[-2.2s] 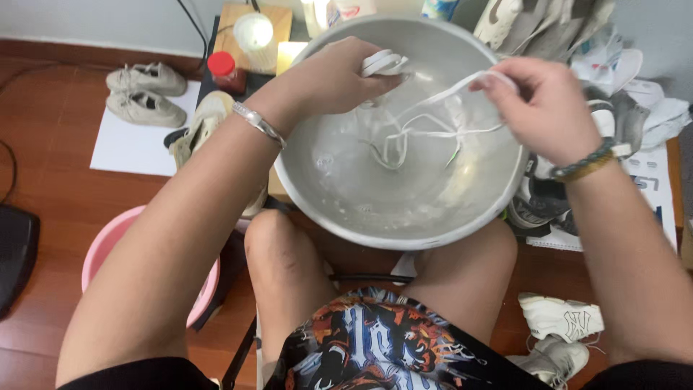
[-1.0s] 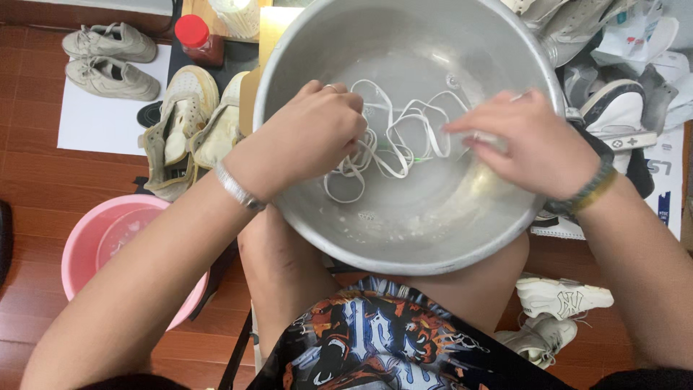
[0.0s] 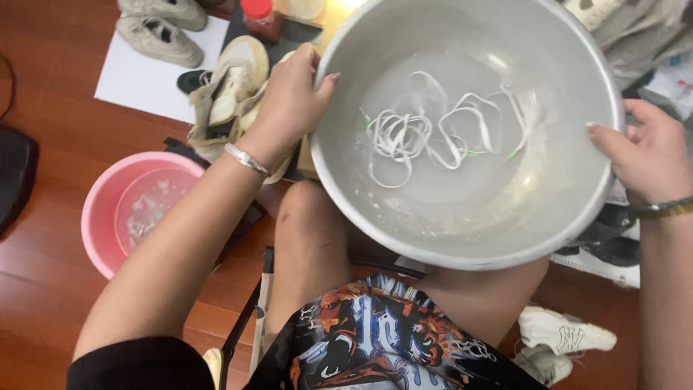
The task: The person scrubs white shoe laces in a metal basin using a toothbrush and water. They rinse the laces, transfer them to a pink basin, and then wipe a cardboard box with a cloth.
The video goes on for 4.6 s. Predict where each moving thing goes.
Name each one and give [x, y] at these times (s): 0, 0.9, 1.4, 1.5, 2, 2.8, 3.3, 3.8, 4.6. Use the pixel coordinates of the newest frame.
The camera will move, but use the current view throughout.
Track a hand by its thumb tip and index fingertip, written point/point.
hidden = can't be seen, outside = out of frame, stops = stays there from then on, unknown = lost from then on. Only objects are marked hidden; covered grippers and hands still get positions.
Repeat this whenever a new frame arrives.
white shoelaces: [433, 132] [148, 263] [12, 371] outside outside [159, 374] [176, 382] [167, 327] hidden
metal basin: [466, 125] [169, 270] [29, 345] [22, 373] outside [176, 369] [185, 386] [197, 312] [197, 312]
brown cardboard box: [334, 19] [334, 19] [334, 19] [334, 19] [334, 19] [334, 19] [334, 19] [334, 19] [388, 102]
left hand: [334, 74]/[316, 66] [14, 274]/[6, 271] outside outside outside outside outside [125, 323]/[116, 326] [281, 135]/[255, 107]
right hand: [591, 131]/[597, 117] [332, 176]/[326, 156] [167, 237]/[156, 217] [144, 258]/[132, 238] [130, 342]/[125, 324] [215, 315]/[220, 304] [224, 335]/[220, 309] [171, 304]/[166, 298] [498, 143]/[534, 117]

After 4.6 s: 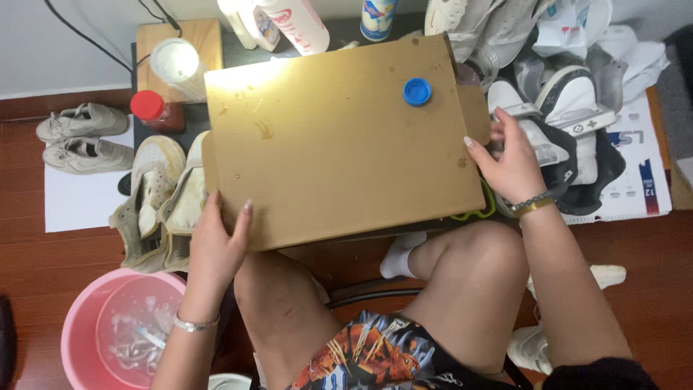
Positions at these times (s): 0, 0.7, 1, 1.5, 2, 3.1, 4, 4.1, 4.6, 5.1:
brown cardboard box: [346, 143] [352, 190] [353, 184] [352, 163] stops
grey-white cloth: hidden [326, 58] [326, 58] [341, 88] [370, 17] [397, 154] [339, 102] [332, 106] [387, 125] [339, 156]
left hand: [249, 207]/[214, 186] [247, 225]/[219, 205] [233, 189]/[214, 176] [338, 95]/[351, 79] [358, 0]/outside [322, 140]/[331, 118] [327, 96]/[333, 83] [311, 88]/[326, 97] [365, 124]/[337, 64] [364, 144]/[359, 96]
right hand: [467, 147]/[494, 112] [455, 198]/[469, 170] [463, 166]/[484, 142] [434, 144]/[438, 105] [461, 153]/[458, 117] [438, 102]/[405, 114] [343, 213]/[341, 160] [367, 210]/[347, 165] [413, 124]/[363, 108] [333, 169]/[358, 129]

